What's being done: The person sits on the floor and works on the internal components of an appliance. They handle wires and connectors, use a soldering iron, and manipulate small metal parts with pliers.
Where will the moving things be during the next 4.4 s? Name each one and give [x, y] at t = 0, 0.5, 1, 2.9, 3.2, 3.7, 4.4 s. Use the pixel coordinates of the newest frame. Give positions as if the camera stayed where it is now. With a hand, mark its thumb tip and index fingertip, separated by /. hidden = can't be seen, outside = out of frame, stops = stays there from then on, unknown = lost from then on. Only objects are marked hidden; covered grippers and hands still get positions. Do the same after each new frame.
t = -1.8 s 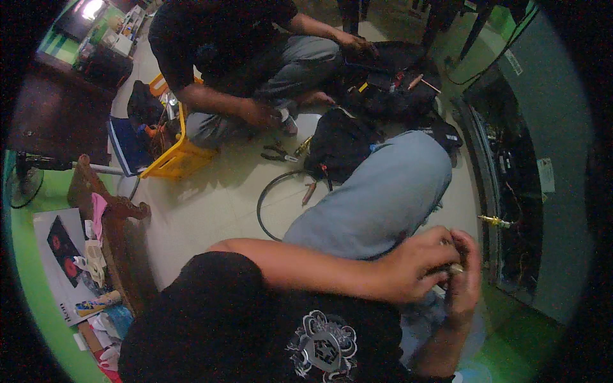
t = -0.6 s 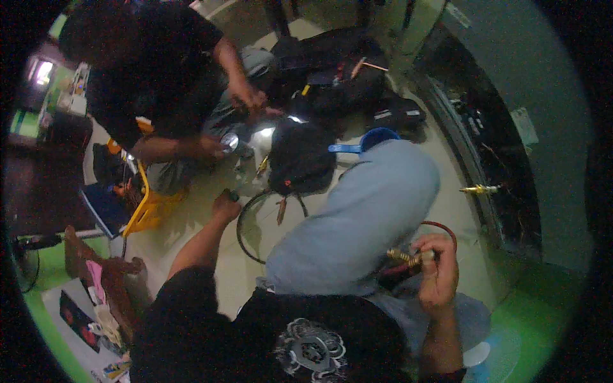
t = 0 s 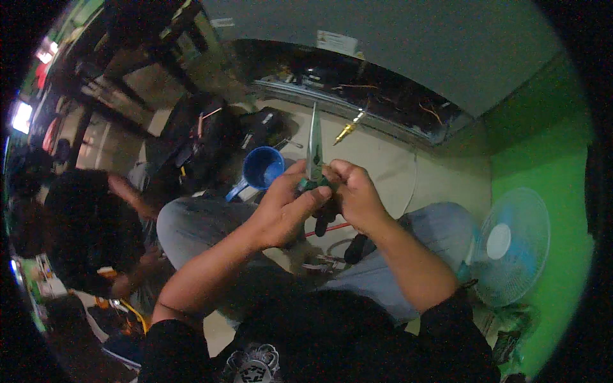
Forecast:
green-handled needle-nose pliers: [314, 178] [339, 175] [339, 244] [375, 284] [369, 282] [403, 193] [276, 186]
red hose with brass fittings: [330, 228] [343, 247] [317, 173] [344, 215] [346, 213] [269, 269] [242, 304]
left hand: [322, 193]/[327, 178] [342, 208]/[332, 178] [278, 217]/[286, 214] [311, 275]/[308, 259] [295, 271]/[294, 255] [103, 236]/[105, 227] [108, 290]/[106, 287]
right hand: [320, 173]/[321, 183] [326, 182]/[328, 172] [363, 276]/[353, 243] [410, 299]/[395, 292] [404, 296]/[390, 279] [398, 214]/[399, 193] [259, 199]/[265, 198]

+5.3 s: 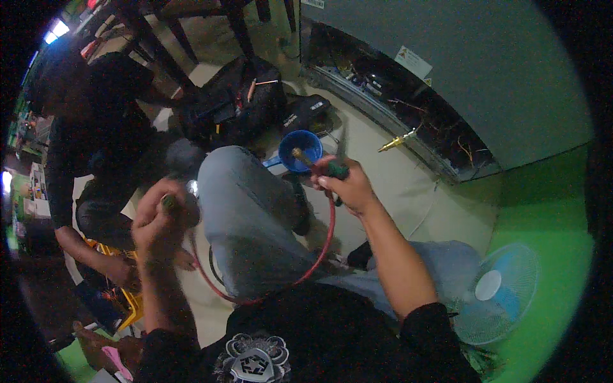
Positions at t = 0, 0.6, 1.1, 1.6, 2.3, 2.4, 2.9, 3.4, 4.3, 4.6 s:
green-handled needle-nose pliers: [335, 169] [401, 213] [405, 211] [384, 262] [371, 299] [370, 303] [377, 299] [380, 299] [386, 273] [383, 298]
red hose with brass fittings: [273, 294] [250, 239] [238, 230] [305, 232] [326, 250] [325, 247] [335, 246] [337, 250] [335, 246] [328, 253]
left hand: [171, 204]/[187, 203] [359, 235]/[370, 214] [354, 231]/[371, 201] [306, 240]/[308, 232] [328, 256]/[329, 250] [327, 254]/[328, 249] [340, 255]/[337, 246] [341, 259]/[339, 248] [336, 246]/[320, 252] [327, 255]/[325, 253]
right hand: [318, 181]/[316, 167] [364, 228]/[364, 211] [374, 223]/[376, 203] [389, 291]/[393, 265] [389, 334]/[373, 316] [390, 337]/[375, 319] [404, 326]/[388, 314] [407, 326]/[394, 320] [406, 289]/[408, 287] [408, 321]/[395, 316]

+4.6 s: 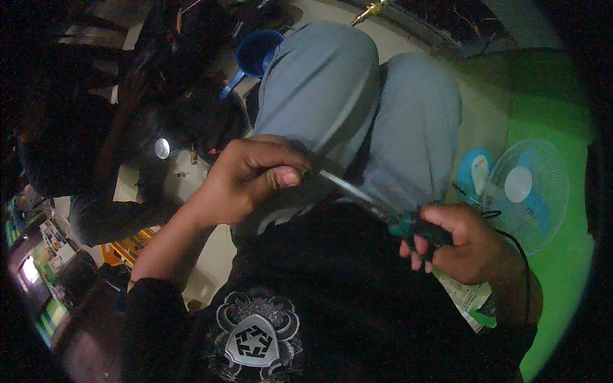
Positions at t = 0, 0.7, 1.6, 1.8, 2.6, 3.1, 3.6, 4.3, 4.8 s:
green-handled needle-nose pliers: [397, 221] [384, 230] [395, 188] [401, 209] [386, 224] [407, 193] [389, 221] [390, 224] [398, 187]
left hand: [301, 177]/[301, 172] [299, 191]/[300, 179] [305, 165]/[296, 174] [306, 176]/[302, 173] [302, 190]/[303, 181] [307, 170]/[303, 172] [307, 183]/[306, 177] [308, 189]/[308, 181] [311, 172]/[304, 174]
right hand: [436, 253]/[417, 247] [429, 260]/[409, 258] [428, 202]/[432, 198] [438, 239]/[427, 231] [423, 259]/[412, 253] [434, 211]/[437, 203] [430, 251]/[412, 250] [429, 254]/[416, 253] [431, 206]/[432, 204]

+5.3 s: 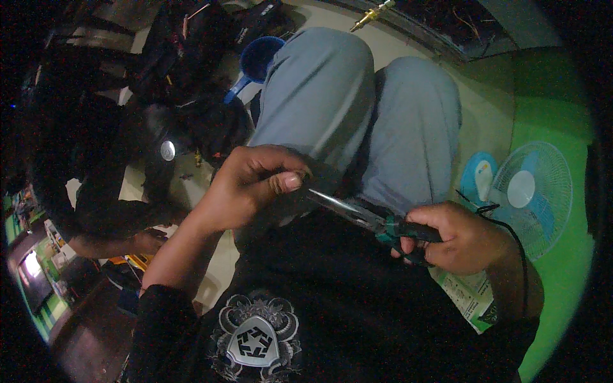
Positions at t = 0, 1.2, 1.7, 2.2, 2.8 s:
green-handled needle-nose pliers: [383, 227] [387, 220] [390, 188] [388, 221] [385, 219]
left hand: [303, 184]/[303, 178] [305, 189]/[304, 179] [305, 169]/[297, 177] [302, 185]/[302, 180] [303, 185]/[302, 179]
right hand: [419, 247]/[412, 248] [431, 244]/[418, 245] [427, 210]/[426, 203] [430, 246]/[412, 242] [427, 248]/[418, 246]

